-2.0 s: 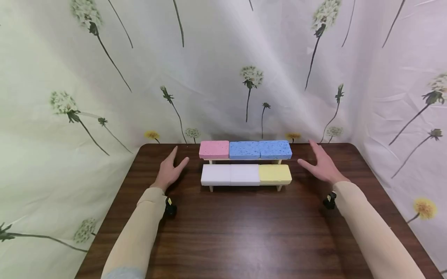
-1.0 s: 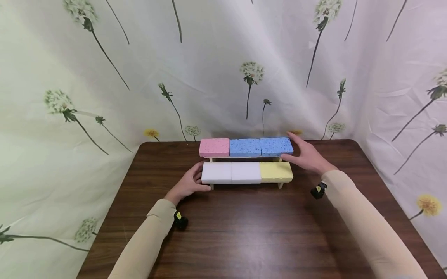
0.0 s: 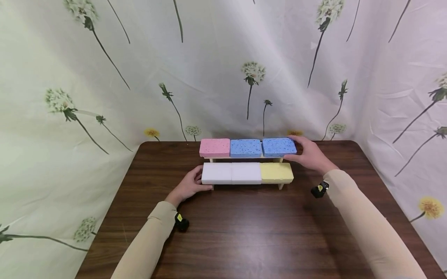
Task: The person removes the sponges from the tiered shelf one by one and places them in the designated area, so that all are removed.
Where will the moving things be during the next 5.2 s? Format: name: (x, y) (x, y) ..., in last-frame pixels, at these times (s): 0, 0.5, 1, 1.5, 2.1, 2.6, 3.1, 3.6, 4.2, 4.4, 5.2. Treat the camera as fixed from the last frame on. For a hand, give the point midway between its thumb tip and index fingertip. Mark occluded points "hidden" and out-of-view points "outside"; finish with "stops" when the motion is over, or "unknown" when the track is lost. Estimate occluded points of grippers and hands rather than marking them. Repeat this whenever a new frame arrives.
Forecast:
blue sponge: (279, 146) (288, 146) (297, 144) (304, 145) (303, 154) (300, 159) stops
right hand: (277, 146) (285, 146) (295, 144) (301, 146) (300, 154) (297, 158) (295, 159) (295, 158) (294, 158) (295, 157) (291, 150)

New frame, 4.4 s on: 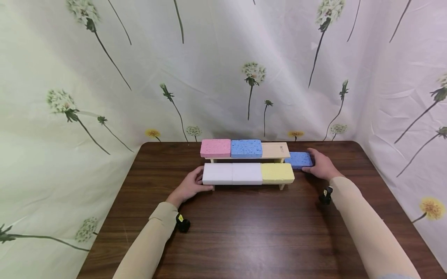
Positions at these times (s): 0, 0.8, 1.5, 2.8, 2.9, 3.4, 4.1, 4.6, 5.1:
right hand: (296, 158) (292, 151) (275, 146) (249, 147) (249, 147) (247, 147) (247, 148) (248, 148) (250, 147)

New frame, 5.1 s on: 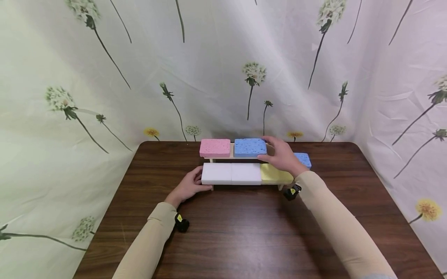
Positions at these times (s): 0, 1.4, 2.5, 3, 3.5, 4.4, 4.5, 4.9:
blue sponge: (250, 147) (269, 145) (282, 145) (287, 145) (293, 145) (301, 146) (301, 146) (306, 146)
right hand: (250, 147) (269, 145) (282, 145) (287, 145) (293, 145) (301, 145) (302, 145) (305, 145)

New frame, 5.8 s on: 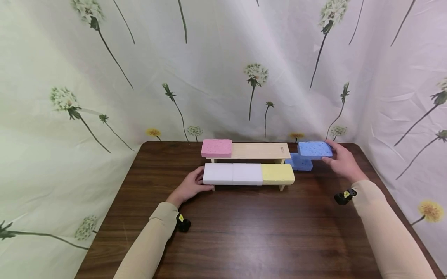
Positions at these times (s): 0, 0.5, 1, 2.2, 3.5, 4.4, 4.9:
blue sponge: (315, 150) (321, 152) (326, 155) (330, 164) (327, 162) stops
right hand: (315, 148) (320, 151) (325, 154) (329, 163) (325, 163) (326, 161) (316, 155)

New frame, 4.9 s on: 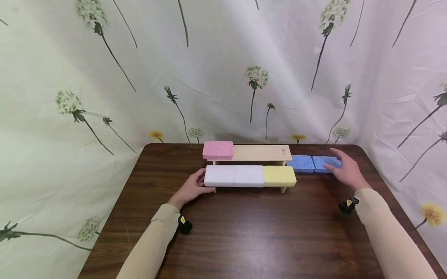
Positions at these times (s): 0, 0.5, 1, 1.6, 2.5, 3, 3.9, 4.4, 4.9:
right hand: (317, 156) (302, 153) (286, 148) (272, 148) (251, 148) (239, 148) (228, 148) (222, 148) (219, 149)

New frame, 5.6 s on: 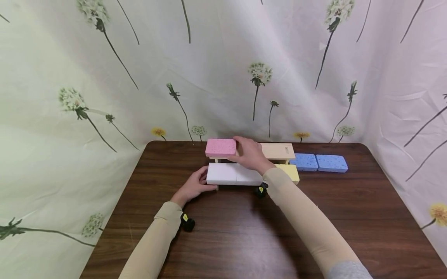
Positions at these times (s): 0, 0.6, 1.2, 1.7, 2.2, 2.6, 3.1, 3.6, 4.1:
pink sponge: (221, 147) (226, 147) (236, 148) (246, 147) (253, 149) (258, 150) (267, 151) (275, 150) (280, 151)
right hand: (221, 148) (226, 147) (236, 148) (245, 149) (253, 150) (259, 152) (267, 152) (275, 152) (280, 153)

